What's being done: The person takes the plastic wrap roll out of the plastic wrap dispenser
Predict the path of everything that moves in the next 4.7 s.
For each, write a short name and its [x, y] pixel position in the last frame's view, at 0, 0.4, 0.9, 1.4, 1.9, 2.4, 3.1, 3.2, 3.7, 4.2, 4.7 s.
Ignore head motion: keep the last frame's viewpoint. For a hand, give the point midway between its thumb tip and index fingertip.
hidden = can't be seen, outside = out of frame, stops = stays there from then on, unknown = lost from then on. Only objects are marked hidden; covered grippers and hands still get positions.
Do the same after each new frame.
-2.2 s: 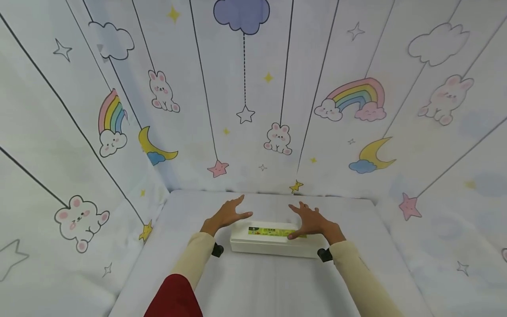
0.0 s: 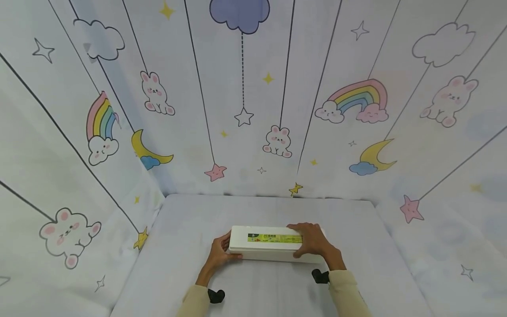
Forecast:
white dispenser lid with yellow-green label: [276, 238] [278, 233] [281, 230] [287, 227] [292, 227] [297, 226] [301, 226] [302, 225] [305, 226] [307, 226] [312, 226]
right hand: [291, 242] [292, 240] [295, 238] [300, 235] [303, 237] [306, 236] [311, 237] [312, 237] [315, 237] [316, 238] [322, 237]

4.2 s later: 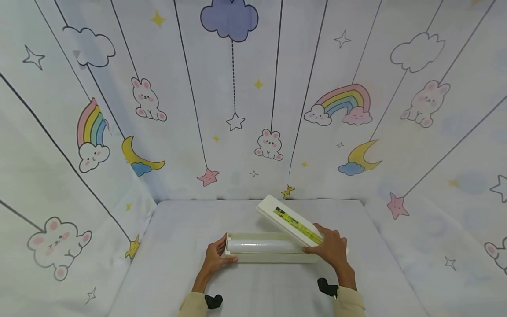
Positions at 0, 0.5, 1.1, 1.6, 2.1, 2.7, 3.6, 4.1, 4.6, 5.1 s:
white dispenser lid with yellow-green label: [299, 226] [304, 226] [310, 226] [314, 225] [317, 227] [319, 228] [323, 229] [326, 229] [329, 230] [332, 232]
right hand: [309, 237] [314, 236] [320, 238] [323, 238] [325, 239] [328, 241] [331, 242] [335, 243] [337, 244] [340, 246]

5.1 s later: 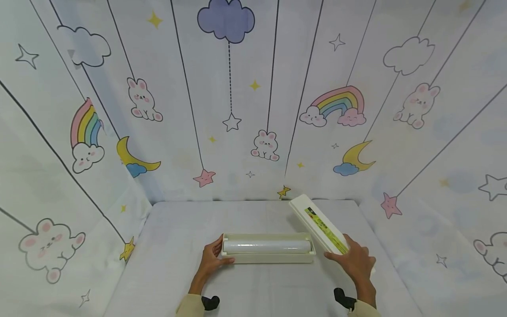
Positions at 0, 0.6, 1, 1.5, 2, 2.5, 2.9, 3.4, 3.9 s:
white dispenser lid with yellow-green label: [327, 232] [331, 234] [334, 236] [335, 239] [337, 243] [338, 247] [337, 250] [337, 253] [336, 255]
right hand: [335, 245] [340, 248] [342, 250] [343, 252] [345, 256] [345, 260] [344, 264] [342, 267] [342, 269]

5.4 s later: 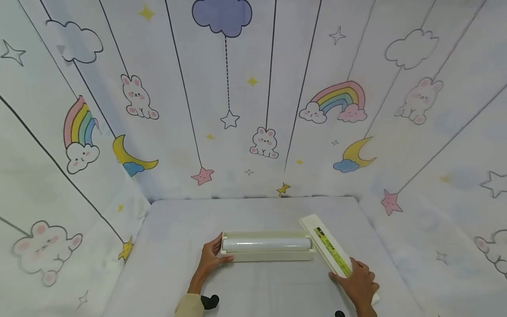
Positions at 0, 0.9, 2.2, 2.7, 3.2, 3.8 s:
right hand: [342, 269] [344, 258] [302, 228] [297, 244] [294, 245] [290, 248]

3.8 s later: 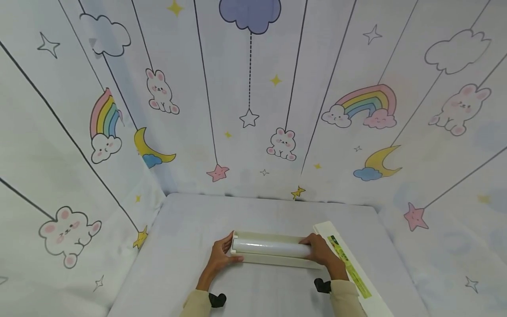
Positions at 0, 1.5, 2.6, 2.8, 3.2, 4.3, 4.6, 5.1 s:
plastic wrap roll: [276, 247] [280, 241] [282, 231] [282, 229] [283, 228] [283, 223] stops
right hand: [302, 253] [308, 251] [310, 239] [311, 238] [310, 236] [309, 230] stops

